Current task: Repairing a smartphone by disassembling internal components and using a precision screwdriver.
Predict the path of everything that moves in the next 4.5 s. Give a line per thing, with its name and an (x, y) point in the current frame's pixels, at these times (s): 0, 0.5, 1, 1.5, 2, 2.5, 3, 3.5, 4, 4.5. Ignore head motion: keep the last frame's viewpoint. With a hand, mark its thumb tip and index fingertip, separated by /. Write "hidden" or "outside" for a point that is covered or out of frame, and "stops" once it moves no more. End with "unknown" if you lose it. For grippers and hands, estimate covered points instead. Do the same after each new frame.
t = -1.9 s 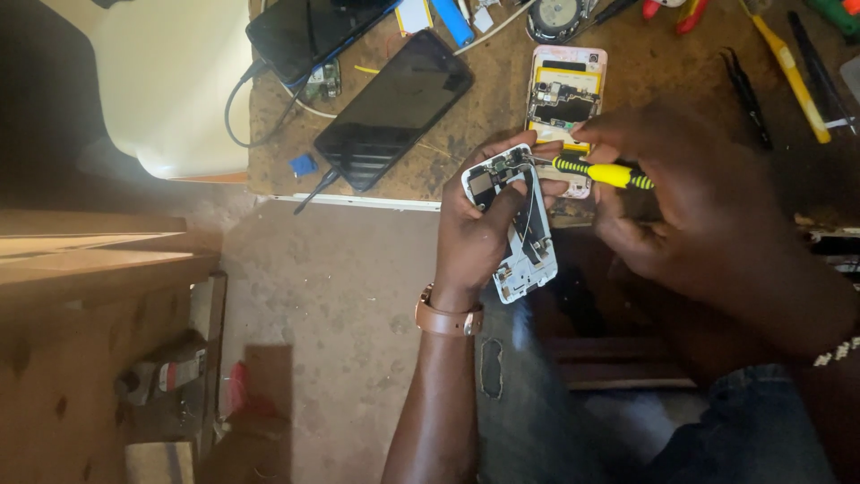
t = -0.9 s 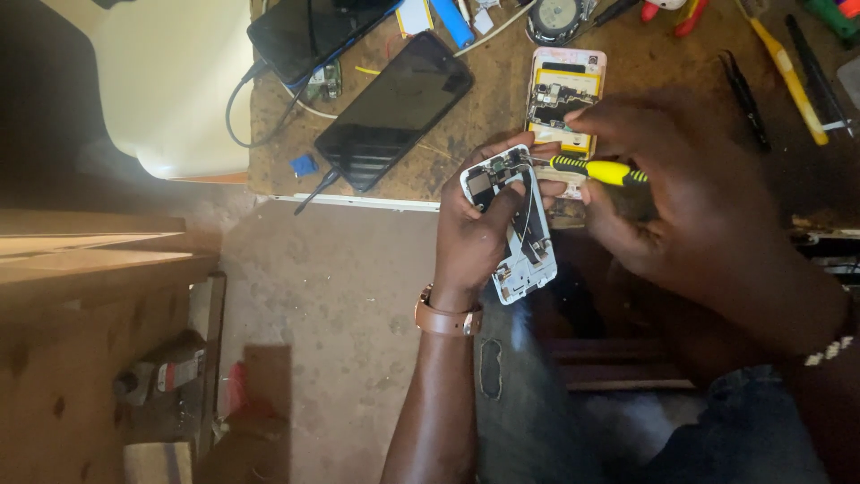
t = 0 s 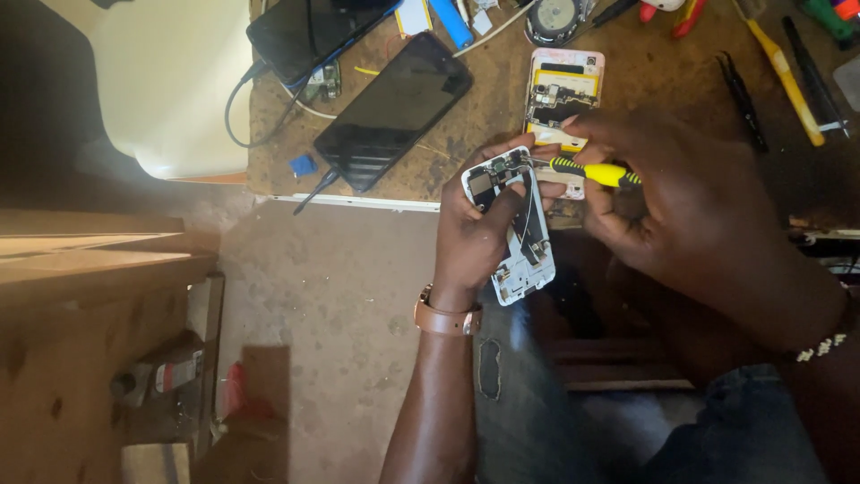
white opened phone frame: (511, 225) (511, 226) (511, 227) (510, 224) (481, 210) (481, 212) (483, 213) (510, 227) stops
yellow and black screwdriver: (598, 172) (596, 171) (592, 166) (583, 171) (619, 142) (597, 147) (609, 140) (714, 135) (680, 149) (673, 150)
left hand: (527, 182)/(533, 142) (527, 182)/(533, 143) (524, 187)/(531, 142) (521, 181)/(525, 139) (481, 165)/(479, 128) (480, 165)/(479, 128) (483, 167)/(483, 126) (518, 191)/(539, 138) (521, 195)/(547, 141) (524, 196)/(547, 142)
right hand: (597, 187)/(572, 125) (572, 177)/(572, 122) (591, 180)/(568, 119) (572, 180)/(580, 164) (631, 137)/(620, 128) (599, 153)/(589, 139) (624, 138)/(613, 124) (753, 128)/(727, 107) (700, 152)/(683, 128) (687, 152)/(671, 126)

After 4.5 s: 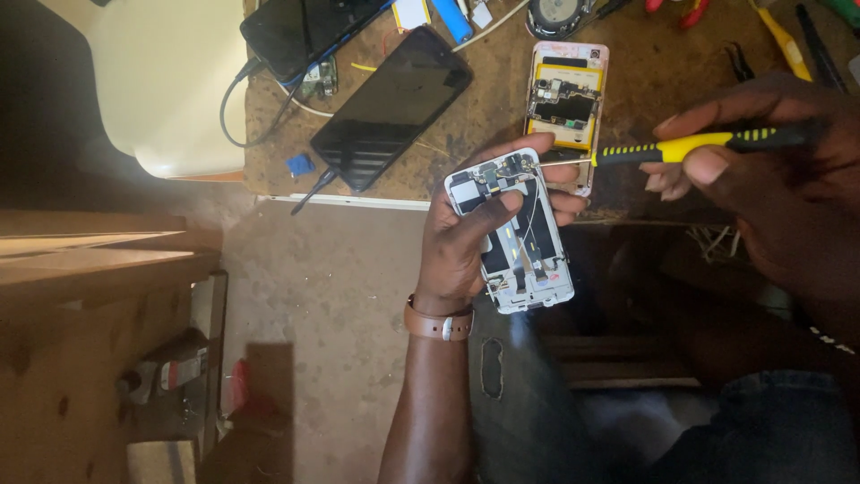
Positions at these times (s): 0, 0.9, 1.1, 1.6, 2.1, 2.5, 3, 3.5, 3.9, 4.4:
white opened phone frame: (512, 230) (511, 227) (508, 224) (505, 216) (507, 217) (509, 217) (509, 220) (569, 203) (666, 101) (670, 96)
yellow and black screwdriver: (679, 148) (672, 151) (657, 164) (611, 190) (597, 162) (621, 161) (629, 171) outside outside (816, 60)
left hand: (522, 198)/(547, 140) (520, 193)/(543, 137) (520, 189)/(539, 135) (520, 177)/(528, 133) (524, 176)/(528, 134) (526, 174)/(533, 133) (521, 183)/(521, 144) (601, 148)/(599, 125) (727, 6)/outside (653, 71)/(614, 56)
right hand: (693, 150)/(677, 123) (676, 153)/(663, 132) (660, 180)/(653, 153) (611, 208)/(611, 173) (620, 160)/(617, 108) (603, 163)/(621, 77) (623, 193)/(617, 124) outside outside outside/(814, 49)

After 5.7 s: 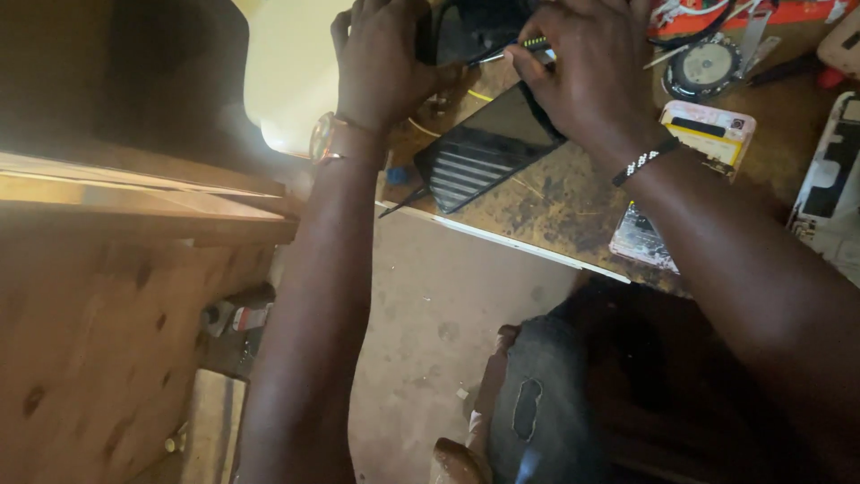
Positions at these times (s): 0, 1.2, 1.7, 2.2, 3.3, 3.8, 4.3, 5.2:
yellow and black screwdriver: (533, 44) (528, 44) (537, 41) outside (532, 43) stops
black smartphone with blue edge: (481, 28) (477, 29) (477, 26) (438, 54) (486, 19) (481, 25) stops
left hand: (469, 66)/(429, 22) (461, 70)/(431, 24) (461, 63)/(429, 26) (634, 224)/(640, 205) (420, 77)/(433, 7) (417, 80)/(434, 17) stops
right hand: (507, 47)/(533, 42) (502, 44)/(531, 43) (515, 41)/(535, 40) outside (498, 49)/(522, 49) stops

